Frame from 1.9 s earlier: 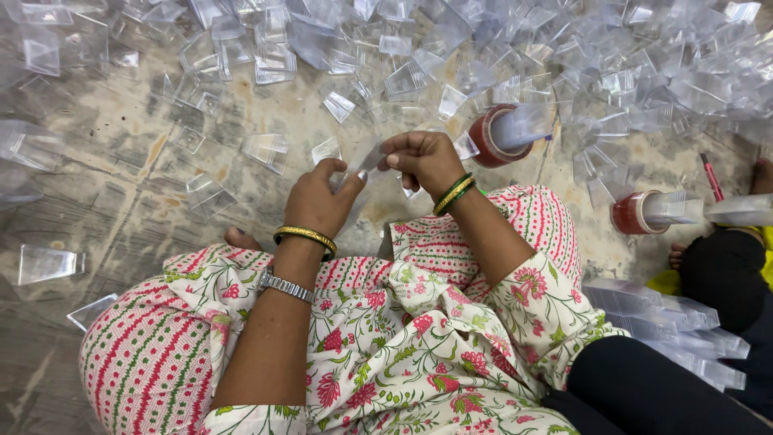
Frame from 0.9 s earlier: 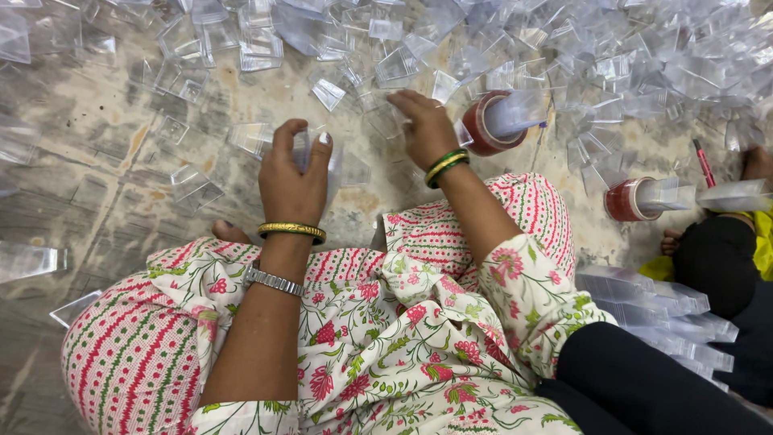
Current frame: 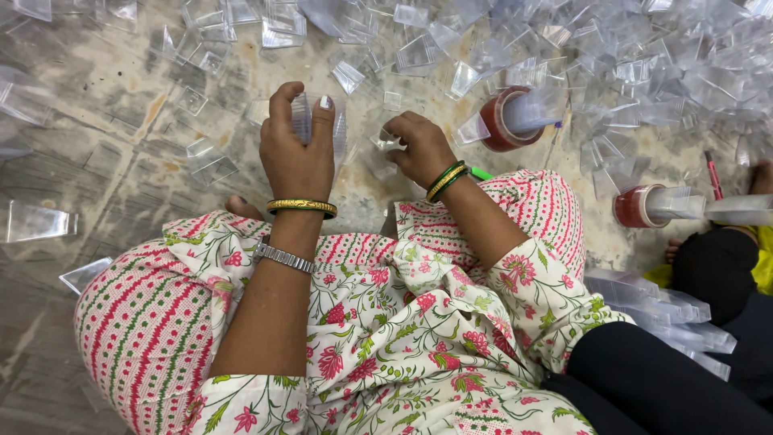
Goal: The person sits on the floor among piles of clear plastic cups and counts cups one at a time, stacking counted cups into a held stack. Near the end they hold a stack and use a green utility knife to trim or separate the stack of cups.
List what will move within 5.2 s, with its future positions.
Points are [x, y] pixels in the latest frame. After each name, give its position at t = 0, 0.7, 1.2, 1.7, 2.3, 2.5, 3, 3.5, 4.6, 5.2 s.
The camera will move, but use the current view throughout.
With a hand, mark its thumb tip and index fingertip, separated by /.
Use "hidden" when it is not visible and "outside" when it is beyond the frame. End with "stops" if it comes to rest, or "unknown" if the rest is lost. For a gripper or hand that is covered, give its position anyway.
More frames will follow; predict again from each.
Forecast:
stack of clear plastic cups: [321, 133] [332, 136] [358, 168] [344, 148] [339, 147] [339, 147] [356, 169] [366, 159] [381, 164] [458, 178]
clear plastic cup: [384, 147] [358, 142] hidden hidden hidden hidden hidden hidden hidden hidden
left hand: [327, 101]/[298, 85] [333, 107]/[305, 92] [374, 138]/[355, 112] [345, 107]/[322, 86] [341, 106]/[315, 89] [342, 106]/[316, 88] [369, 146]/[346, 126] [364, 137]/[353, 106] [373, 117]/[385, 97] [284, 89]/[324, 98]
right hand: [390, 159]/[387, 137] [350, 147]/[353, 130] [410, 48]/[400, 49] [440, 103]/[410, 84] [382, 180]/[396, 170] [389, 138]/[403, 131] [406, 124]/[395, 108] [399, 128]/[396, 131] [430, 115]/[424, 87] [500, 124]/[455, 92]

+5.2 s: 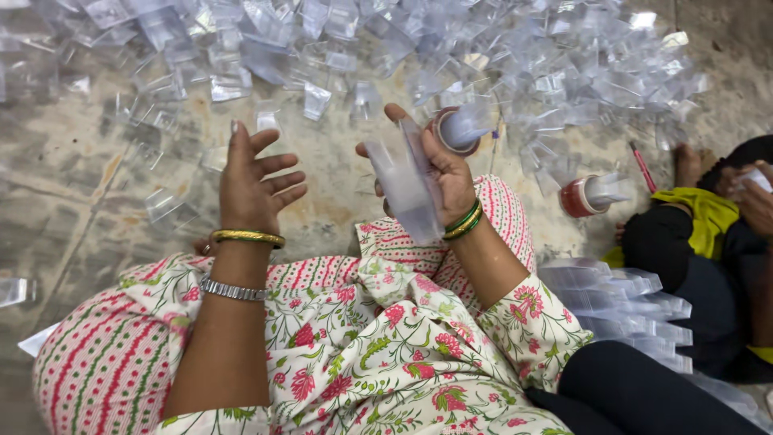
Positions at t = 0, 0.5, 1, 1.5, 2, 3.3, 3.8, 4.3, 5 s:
stack of clear plastic cups: [406, 184] [362, 216] [315, 199] [303, 184] [308, 166] [310, 174] [296, 168] stops
green utility knife: [431, 183] [431, 183] [431, 183] hidden hidden [364, 144] [334, 177] [331, 177] [335, 164]
left hand: [234, 125]/[275, 131] [349, 175]/[342, 152] [274, 160]/[302, 136] [267, 146]/[312, 151] [280, 147]/[275, 119] [260, 137]/[287, 130] [235, 157]/[262, 136] [234, 153]/[266, 137] [230, 152]/[269, 140]
right hand: [432, 130]/[390, 109] [381, 165]/[357, 142] [326, 156]/[319, 118] [415, 170]/[429, 172] [411, 166]/[413, 166] [363, 152]/[353, 146] [337, 186]/[328, 162] [336, 188]/[326, 164] [341, 172]/[332, 148]

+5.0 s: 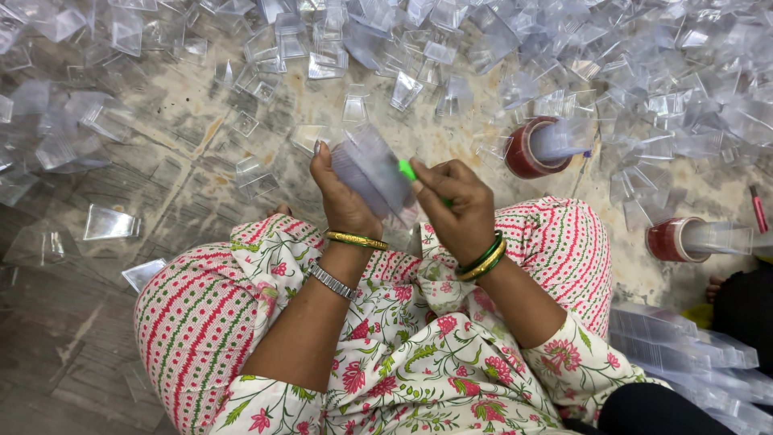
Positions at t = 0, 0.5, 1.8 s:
stack of clear plastic cups: [373, 172] [379, 171] [413, 188]
green utility knife: [413, 176] [430, 161] [468, 180]
left hand: [315, 147]/[352, 139] [324, 147]/[351, 133] [376, 147]/[425, 164]
right hand: [417, 187]/[414, 161] [430, 168]/[428, 147] [454, 156]/[442, 171]

